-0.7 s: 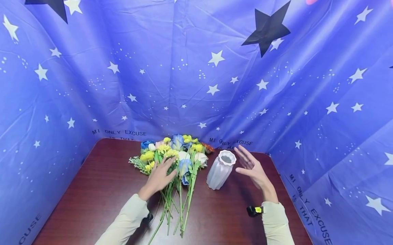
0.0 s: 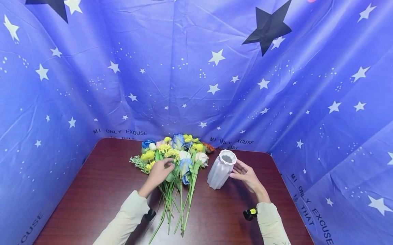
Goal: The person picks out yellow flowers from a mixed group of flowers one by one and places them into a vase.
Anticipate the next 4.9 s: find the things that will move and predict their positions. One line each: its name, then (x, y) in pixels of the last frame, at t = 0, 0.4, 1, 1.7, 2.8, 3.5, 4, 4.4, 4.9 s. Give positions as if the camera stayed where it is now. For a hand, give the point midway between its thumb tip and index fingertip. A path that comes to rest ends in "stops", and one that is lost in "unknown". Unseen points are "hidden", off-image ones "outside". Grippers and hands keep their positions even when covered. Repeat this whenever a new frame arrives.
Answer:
left hand: (179, 163) (181, 168) (184, 181) (186, 192) (187, 192) (186, 187) (187, 182) (188, 178) (187, 173)

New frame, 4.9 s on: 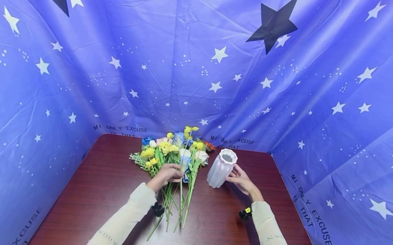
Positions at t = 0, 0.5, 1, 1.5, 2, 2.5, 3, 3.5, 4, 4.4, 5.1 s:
yellow poppy stem with two blooms: (183, 163) (183, 162) (184, 160) (185, 159) (185, 156) (182, 155) (181, 154) (182, 150) (186, 147) (190, 142) (201, 134)
left hand: (187, 172) (188, 169) (188, 169) (189, 169) (189, 168) (188, 168) (187, 168) (188, 163) (190, 162) (194, 159) (204, 151)

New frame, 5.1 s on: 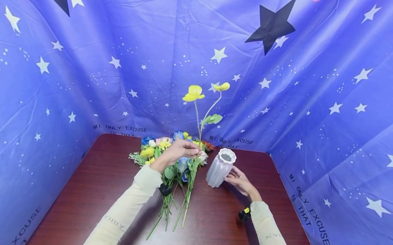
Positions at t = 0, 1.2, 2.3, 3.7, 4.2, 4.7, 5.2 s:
yellow poppy stem with two blooms: (200, 133) (214, 121) (223, 107) (225, 97) (228, 104) (228, 105) (231, 110)
left hand: (203, 151) (217, 143) (229, 127) (232, 117) (234, 123) (233, 124) (235, 127)

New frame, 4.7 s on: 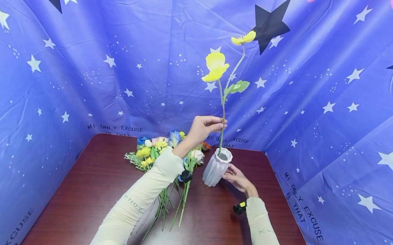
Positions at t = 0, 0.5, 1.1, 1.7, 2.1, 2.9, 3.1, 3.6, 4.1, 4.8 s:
yellow poppy stem with two blooms: (224, 105) (227, 109) (232, 112) (236, 120) (236, 125) (236, 132) (236, 133) (238, 138) (239, 143) (237, 146)
left hand: (229, 123) (231, 126) (234, 131) (234, 139) (235, 142) (235, 146) (234, 147) (236, 151) (236, 156) (235, 157)

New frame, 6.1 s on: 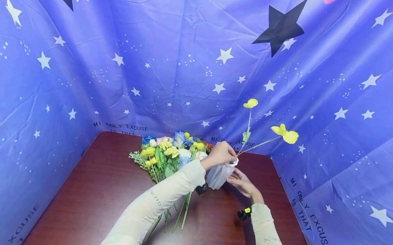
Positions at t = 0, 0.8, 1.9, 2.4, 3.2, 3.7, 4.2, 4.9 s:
yellow poppy stem with leaves: (189, 195) (189, 195) (189, 195) (189, 195) (189, 195) (189, 195) (189, 195) (200, 180)
left hand: (242, 159) (243, 154) (219, 148) (206, 166) (201, 177) (200, 180) (199, 183) (199, 185)

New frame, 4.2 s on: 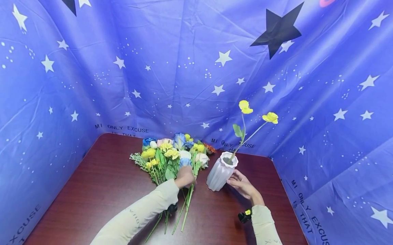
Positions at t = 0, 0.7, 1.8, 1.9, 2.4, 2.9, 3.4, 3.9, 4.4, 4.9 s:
yellow poppy stem with leaves: (194, 177) (195, 176) (194, 174) (194, 173) (193, 172) (194, 173) (197, 173) (198, 170) stops

